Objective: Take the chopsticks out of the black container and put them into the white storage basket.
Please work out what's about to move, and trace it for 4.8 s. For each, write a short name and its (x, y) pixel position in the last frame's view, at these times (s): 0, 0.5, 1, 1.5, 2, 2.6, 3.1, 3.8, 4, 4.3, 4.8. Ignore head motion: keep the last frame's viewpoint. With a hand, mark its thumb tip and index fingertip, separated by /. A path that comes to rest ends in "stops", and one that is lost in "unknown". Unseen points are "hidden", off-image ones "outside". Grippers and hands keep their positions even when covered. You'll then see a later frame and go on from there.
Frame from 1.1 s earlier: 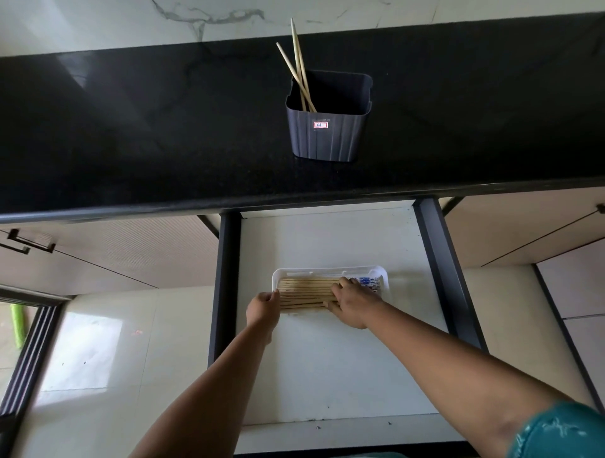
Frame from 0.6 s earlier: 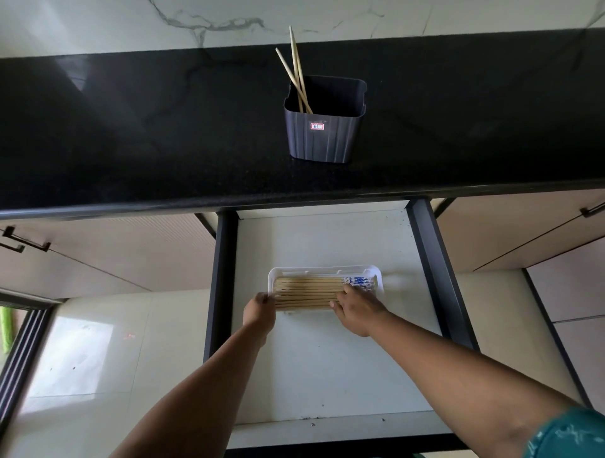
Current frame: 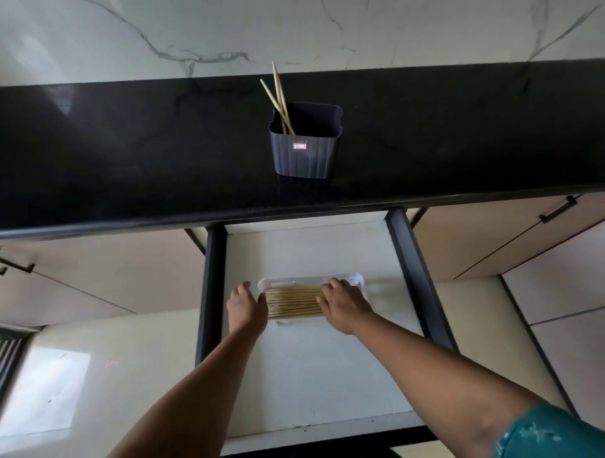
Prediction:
small bunch of wooden chopsticks: (282, 108) (282, 108) (282, 108) (280, 101) (277, 1) (267, 248) (280, 275) hidden hidden hidden hidden
left hand: (261, 294)/(248, 284) (293, 192)/(299, 188) (269, 101)/(261, 93) (281, 99)/(279, 97) (299, 58)/(272, 43) (263, 235)/(273, 234) (297, 266)/(309, 261) (255, 277)/(258, 286) (265, 294)/(264, 298) (259, 302)/(266, 299) (264, 308)/(258, 303)
right hand: (320, 296)/(326, 292) (302, 194)/(308, 187) (288, 112)/(299, 114) (281, 123)/(284, 127) (285, 18)/(283, 32) (328, 247)/(329, 222) (343, 266)/(340, 249) (355, 293)/(348, 284) (350, 288)/(341, 281) (354, 288)/(340, 279) (370, 286)/(360, 299)

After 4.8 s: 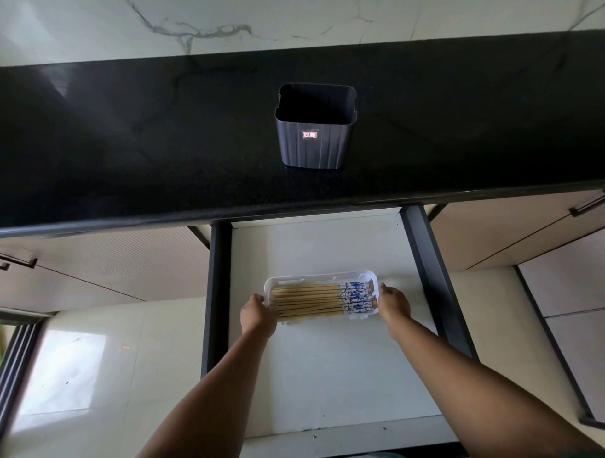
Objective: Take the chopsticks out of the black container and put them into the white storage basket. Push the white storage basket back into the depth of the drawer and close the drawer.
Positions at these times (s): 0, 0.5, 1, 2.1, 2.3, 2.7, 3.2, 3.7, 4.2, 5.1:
white plastic storage basket: (321, 296) (321, 296) (321, 296) (321, 296) (321, 297) (322, 298) (327, 300) (327, 302) (327, 302) (322, 251)
kitchen drawer with black rim: (331, 323) (331, 323) (331, 323) (331, 323) (331, 323) (331, 323) (331, 323) (331, 323) (340, 361) (333, 290)
left hand: (271, 309)/(265, 302) (281, 314)/(262, 298) (279, 311)/(263, 295) (266, 295)/(270, 305) (265, 292)/(270, 307) (266, 302)/(269, 305) (269, 315)/(276, 310) (269, 326)/(256, 315) (319, 449)/(283, 434) (301, 368)/(302, 372)
right hand: (383, 287)/(371, 299) (386, 284)/(379, 299) (380, 284)/(374, 298) (358, 297)/(353, 302) (355, 294)/(348, 297) (363, 293)/(360, 272) (380, 303)/(378, 296) (399, 325)/(405, 306) (444, 452)/(487, 422) (393, 364)/(386, 344)

